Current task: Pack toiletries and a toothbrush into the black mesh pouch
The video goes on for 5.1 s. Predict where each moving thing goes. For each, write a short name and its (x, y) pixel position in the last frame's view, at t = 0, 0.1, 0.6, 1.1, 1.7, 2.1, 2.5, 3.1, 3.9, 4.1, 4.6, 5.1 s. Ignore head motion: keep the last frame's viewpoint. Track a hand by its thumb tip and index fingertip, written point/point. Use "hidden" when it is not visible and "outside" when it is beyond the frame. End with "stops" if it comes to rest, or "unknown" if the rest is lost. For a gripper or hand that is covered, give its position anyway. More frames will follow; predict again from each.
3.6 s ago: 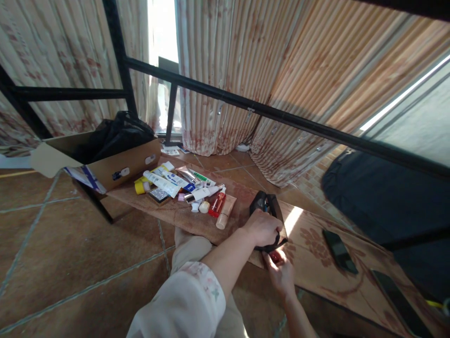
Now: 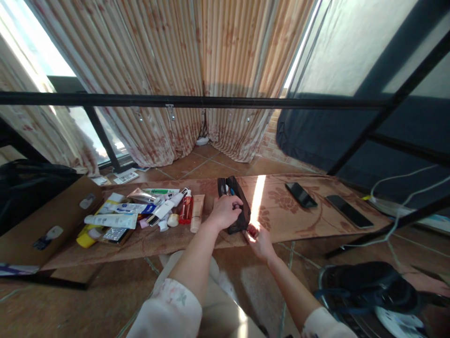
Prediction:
black mesh pouch filled with toiletries: (236, 201) (235, 201) (233, 201) (224, 203) (204, 215) (200, 214) (200, 211) (190, 221) (216, 212) (227, 205) (253, 184) (275, 166)
left hand: (239, 209)/(243, 206) (239, 209)/(244, 206) (239, 206)/(243, 204) (240, 207)/(246, 209) (240, 211)/(247, 214) (241, 208)/(247, 210) (241, 206)/(247, 208) (242, 208)/(246, 210) (227, 226)/(227, 215) (236, 240)/(232, 215) (242, 222)/(238, 199) (260, 204)/(256, 187)
right hand: (246, 231)/(248, 235) (246, 231)/(248, 234) (246, 231)/(247, 234) (245, 231)/(245, 232) (244, 232)/(247, 233) (244, 232)/(246, 232) (244, 232)/(244, 233) (241, 235)/(245, 235) (242, 234)/(243, 229) (242, 233)/(245, 230) (252, 220)/(250, 222) (269, 208)/(266, 209)

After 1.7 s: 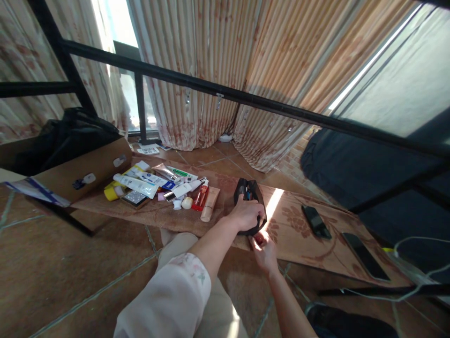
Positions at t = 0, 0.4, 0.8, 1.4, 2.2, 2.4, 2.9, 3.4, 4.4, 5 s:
black mesh pouch filled with toiletries: (250, 204) (250, 204) (252, 205) (249, 205) (251, 208) (252, 206) (262, 200) (281, 196) (299, 200) (282, 196)
left hand: (256, 215)/(261, 220) (258, 212)/(263, 216) (259, 210)/(264, 214) (259, 213)/(262, 216) (236, 225)/(238, 215) (242, 240)/(242, 216) (251, 226)/(253, 203) (273, 216)/(274, 198) (270, 223)/(269, 220) (237, 207)/(238, 207)
right hand: (251, 236)/(253, 238) (251, 236)/(252, 237) (252, 236)/(250, 237) (247, 238)/(250, 240) (249, 237)/(251, 233) (248, 236)/(252, 234) (260, 227)/(258, 229) (281, 222)/(277, 222) (298, 224)/(296, 224) (283, 237)/(281, 238)

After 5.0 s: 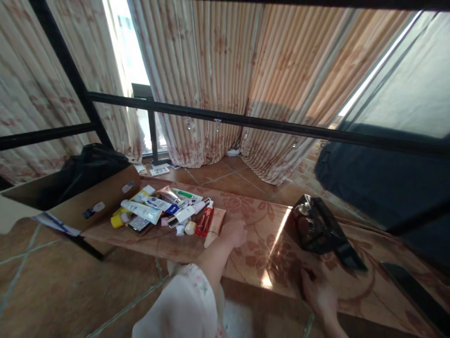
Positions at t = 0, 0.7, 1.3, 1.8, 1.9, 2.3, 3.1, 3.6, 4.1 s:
empty black mesh pouch: (81, 171) (81, 171) hidden hidden hidden hidden (41, 161) outside (116, 170)
left hand: (245, 232)/(246, 232) (227, 206)/(226, 201) unknown
right hand: (304, 269)/(302, 268) (253, 244)/(251, 245) stops

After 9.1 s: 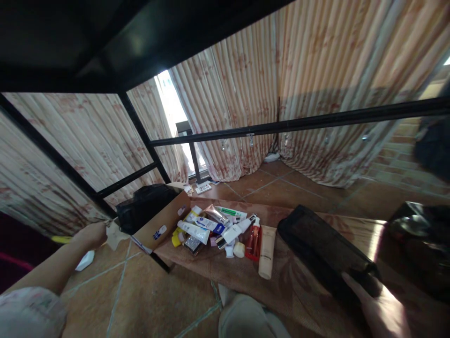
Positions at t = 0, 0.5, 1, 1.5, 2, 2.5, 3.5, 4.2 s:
empty black mesh pouch: (325, 252) (333, 248) (319, 252) (315, 245) (316, 247) (312, 247) (314, 249) (323, 250)
left hand: (106, 233)/(106, 231) (264, 254)/(261, 242) (319, 238)/(299, 228) (307, 241)/(306, 237) (319, 252)/(305, 238) (310, 251)/(303, 241) (300, 235)/(292, 232) (304, 251)/(305, 253)
right hand: (344, 274)/(352, 274) (364, 277)/(362, 272) (331, 294)/(337, 273) (327, 292)/(336, 273) (331, 291)/(336, 278) (330, 290)/(338, 280) (345, 297)/(348, 271) (348, 291)/(363, 271)

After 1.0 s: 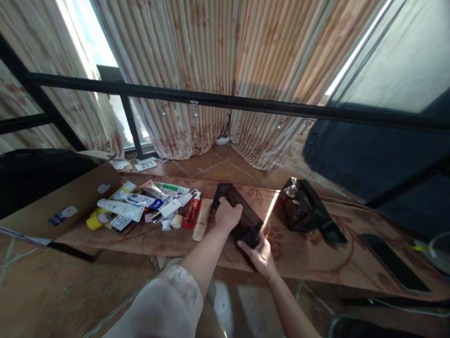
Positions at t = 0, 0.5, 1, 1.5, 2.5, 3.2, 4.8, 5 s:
empty black mesh pouch: (238, 215) (236, 211) (237, 212) (234, 213) (235, 214) (241, 214) (249, 225) (250, 229)
left hand: (239, 205)/(228, 200) (231, 208)/(231, 205) (238, 215)/(230, 206) (232, 215)/(229, 209) (227, 204)/(222, 203) (228, 217)/(229, 217) (236, 230)/(236, 226) (241, 230)/(243, 230)
right hand: (240, 242)/(246, 228) (238, 242)/(246, 228) (241, 241)/(246, 232) (241, 241)/(246, 233) (248, 243)/(253, 225) (250, 238)/(260, 224) unknown

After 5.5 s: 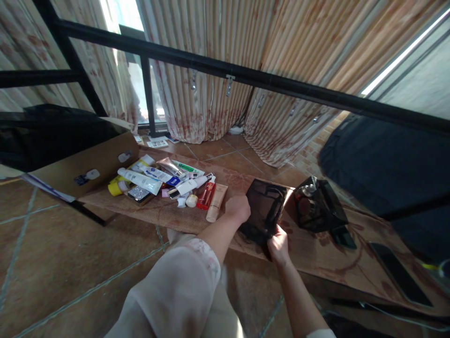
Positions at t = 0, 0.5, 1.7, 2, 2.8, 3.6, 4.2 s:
empty black mesh pouch: (264, 211) (259, 203) (268, 212) stops
left hand: (243, 206)/(243, 202) (238, 199)/(238, 196) (248, 217)/(248, 213) (248, 212)/(250, 210) (241, 212)/(248, 210) (245, 212)/(249, 209) (245, 213)/(247, 209)

